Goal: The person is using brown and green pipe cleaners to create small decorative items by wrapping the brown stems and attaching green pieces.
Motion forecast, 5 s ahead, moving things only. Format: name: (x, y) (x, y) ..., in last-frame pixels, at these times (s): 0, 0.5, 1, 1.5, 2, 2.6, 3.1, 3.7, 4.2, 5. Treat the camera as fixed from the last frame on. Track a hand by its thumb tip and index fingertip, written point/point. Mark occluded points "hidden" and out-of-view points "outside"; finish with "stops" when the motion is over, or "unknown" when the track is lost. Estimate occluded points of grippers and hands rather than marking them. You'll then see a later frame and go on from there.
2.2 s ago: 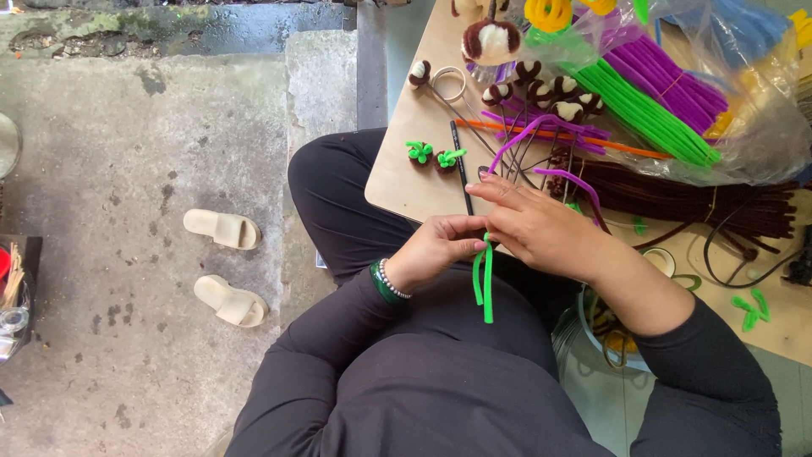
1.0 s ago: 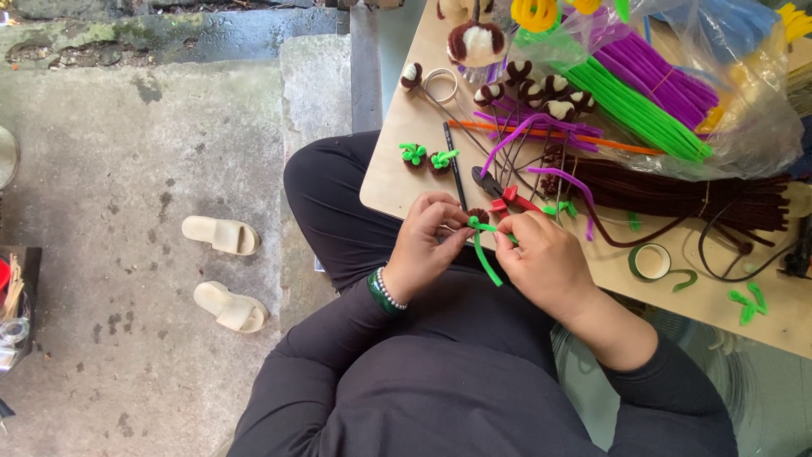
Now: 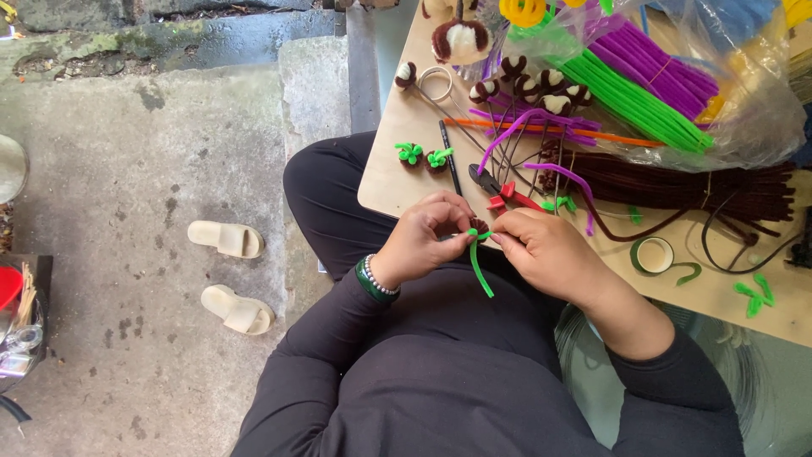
left hand: (473, 237)/(468, 229) (472, 228)/(469, 221) (472, 237)/(469, 230) (476, 249)/(472, 246) (475, 249)/(473, 241) (468, 241)/(466, 236) (465, 235)/(463, 232) stops
right hand: (498, 236)/(491, 235) (494, 226)/(487, 224) (520, 233)/(494, 253) (500, 258)/(487, 259) (484, 249)/(499, 241) (477, 245)/(470, 235) (478, 244)/(480, 232) (484, 236)/(479, 224) (479, 232)/(482, 230) (481, 235)/(481, 235)

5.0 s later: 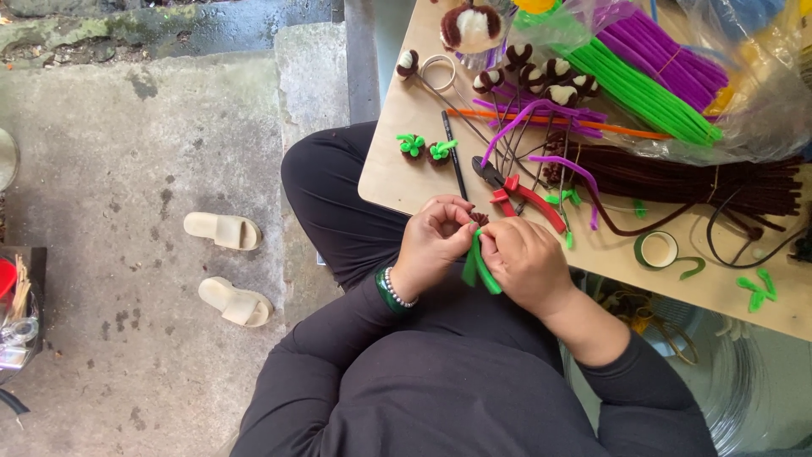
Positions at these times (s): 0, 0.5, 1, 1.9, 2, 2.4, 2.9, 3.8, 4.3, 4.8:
brown pipe cleaner fruit with green pipe cleaner top: (478, 228) (481, 231) (477, 229) (479, 231) (480, 232) (478, 233) (482, 232) (485, 220) (476, 210) (485, 222)
left hand: (474, 223)/(468, 221) (480, 234)/(478, 226) (477, 235)/(469, 225) (484, 241)/(478, 227) (486, 244)/(480, 228) (485, 242)/(475, 230) (482, 238)/(476, 229) (475, 221)/(473, 217) (464, 209)/(462, 208) (485, 228)/(483, 207)
right hand: (486, 230)/(486, 230) (490, 236)/(488, 236) (486, 230)/(483, 226) (494, 241)/(485, 233) (494, 241)/(483, 230) (491, 239)/(488, 229) (489, 230)/(496, 234) (495, 224)/(494, 216) (501, 241)/(532, 211) (502, 245)/(514, 241)

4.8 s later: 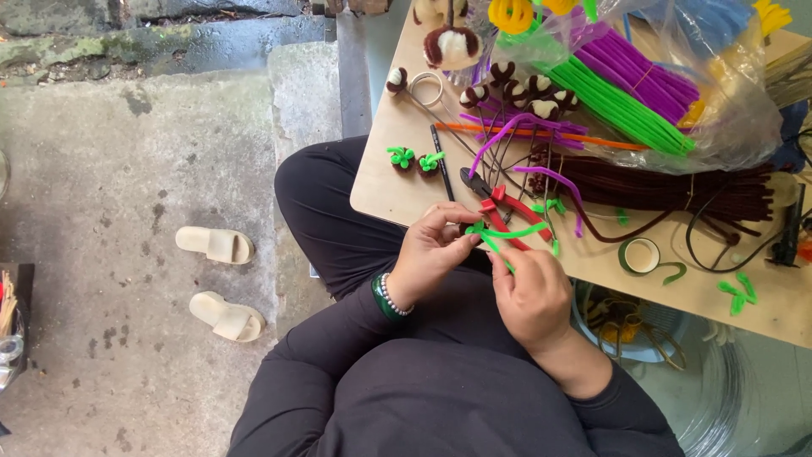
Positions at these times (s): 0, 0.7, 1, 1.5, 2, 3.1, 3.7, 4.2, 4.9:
brown pipe cleaner fruit with green pipe cleaner top: (475, 230) (475, 235) (478, 239) (479, 241) (479, 250) (480, 243) (478, 242) (465, 241) (475, 249)
left hand: (475, 235)/(473, 215) (470, 240)/(471, 226) (473, 239)/(477, 230) (470, 245)/(478, 237) (476, 251)/(478, 247) (473, 250)/(463, 236) (475, 248)/(463, 232) (471, 250)/(454, 228) (479, 255)/(475, 233)
right hand: (492, 252)/(502, 247) (496, 235)/(498, 233) (498, 236)/(498, 250) (497, 236)/(493, 245) (490, 260)/(477, 258) (488, 247)/(494, 242) (495, 251)/(481, 240) (476, 276)/(469, 241) (487, 250)/(491, 244)

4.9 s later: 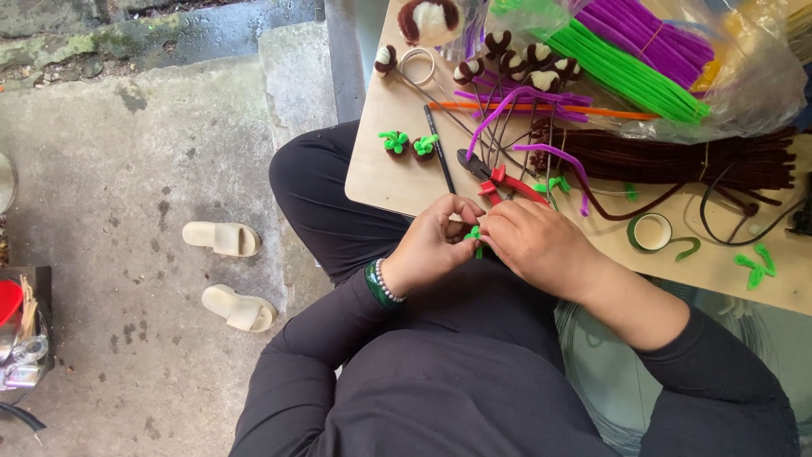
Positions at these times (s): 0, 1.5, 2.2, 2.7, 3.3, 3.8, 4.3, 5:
brown pipe cleaner fruit with green pipe cleaner top: (473, 234) (482, 231) (489, 235) (481, 211) (486, 216) (481, 214) (479, 203) (484, 217)
left hand: (478, 240)/(473, 217) (482, 242)/(480, 226) (483, 230)/(487, 229) (480, 214)/(470, 203) (476, 207)/(478, 199) (471, 204)/(470, 202) (471, 208)/(469, 195) (481, 218)/(484, 196)
right hand: (485, 235)/(489, 228) (490, 234)/(491, 225) (499, 227)/(502, 224) (492, 228)/(500, 212) (500, 224)/(502, 214) (498, 213)/(505, 195) (493, 197)/(494, 204) (492, 207)/(495, 202)

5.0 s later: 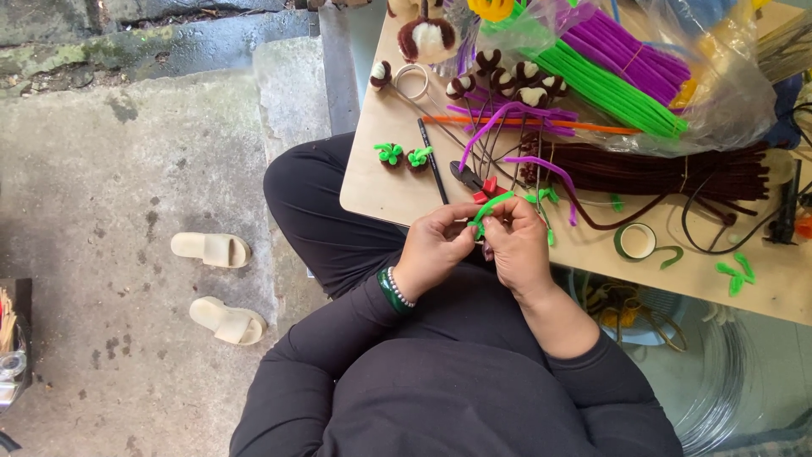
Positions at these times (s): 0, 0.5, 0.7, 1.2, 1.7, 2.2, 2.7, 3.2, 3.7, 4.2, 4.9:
brown pipe cleaner fruit with green pipe cleaner top: (478, 227) (480, 235) (481, 225) (482, 227) (477, 231) (478, 246) (475, 234) (482, 242) (477, 245) (480, 242) (477, 239)
left hand: (475, 228)/(478, 207) (479, 227)/(483, 214) (476, 228)/(480, 213) (476, 232)/(486, 218) (468, 232)/(482, 215) (476, 238)/(475, 224) (475, 236)/(477, 211) (487, 258)/(492, 223) (470, 240)/(478, 229) (476, 243)/(473, 231) (477, 244)/(476, 229)
right hand: (485, 217)/(489, 213) (491, 229)/(480, 226) (496, 222)/(491, 214) (485, 228)/(481, 227) (482, 230)/(483, 224) (487, 245)/(487, 233) (493, 236)/(491, 224) (488, 239)/(492, 231) (491, 245)/(491, 241) (486, 240)/(488, 236) (487, 236)/(493, 232)

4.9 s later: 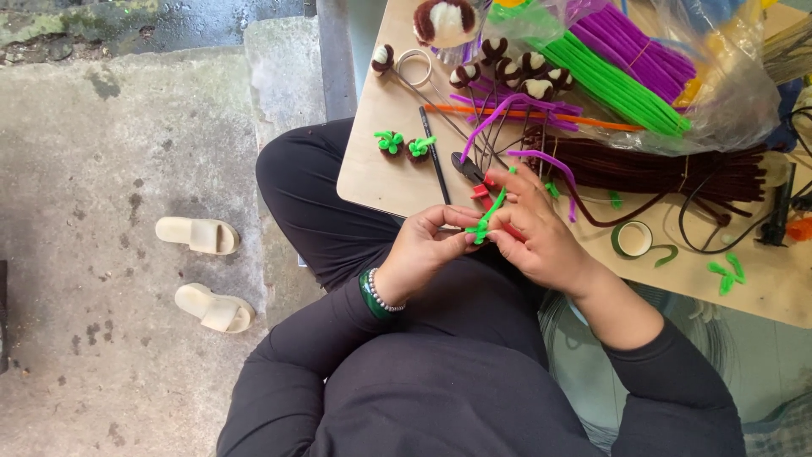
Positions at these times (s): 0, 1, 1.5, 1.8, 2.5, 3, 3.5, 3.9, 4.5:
brown pipe cleaner fruit with green pipe cleaner top: (478, 232) (465, 220) (465, 224) (466, 225) (480, 238) (482, 236) (477, 230) stops
left hand: (478, 237)/(477, 222) (472, 225)/(467, 194) (465, 228)/(458, 209) (468, 228)/(474, 204) (477, 240)/(488, 225) (477, 239)/(480, 228) (477, 235)/(476, 223) stops
right hand: (489, 230)/(496, 226) (477, 223)/(479, 219) (479, 227)/(482, 222) (480, 223)/(483, 219) (488, 233)/(489, 227) (486, 227)/(491, 222) (484, 225)/(487, 222) stops

